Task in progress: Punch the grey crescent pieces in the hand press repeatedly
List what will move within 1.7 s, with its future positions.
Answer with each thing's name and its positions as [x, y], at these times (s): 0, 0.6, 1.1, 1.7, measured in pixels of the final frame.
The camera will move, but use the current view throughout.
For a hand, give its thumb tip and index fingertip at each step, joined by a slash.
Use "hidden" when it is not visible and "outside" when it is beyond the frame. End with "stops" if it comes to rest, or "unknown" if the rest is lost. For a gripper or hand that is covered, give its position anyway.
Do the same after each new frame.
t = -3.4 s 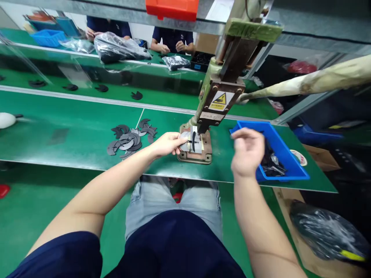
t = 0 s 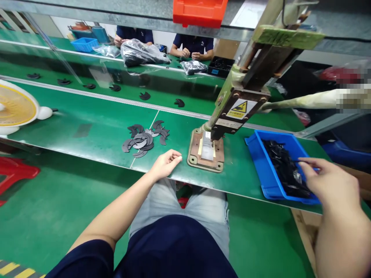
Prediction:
small black plastic part: hidden [202, 180] [205, 179] [208, 143]
left hand: [181, 158]/[180, 156] [201, 186]/[205, 178] [207, 180]/[201, 174] [205, 145]/[207, 146]

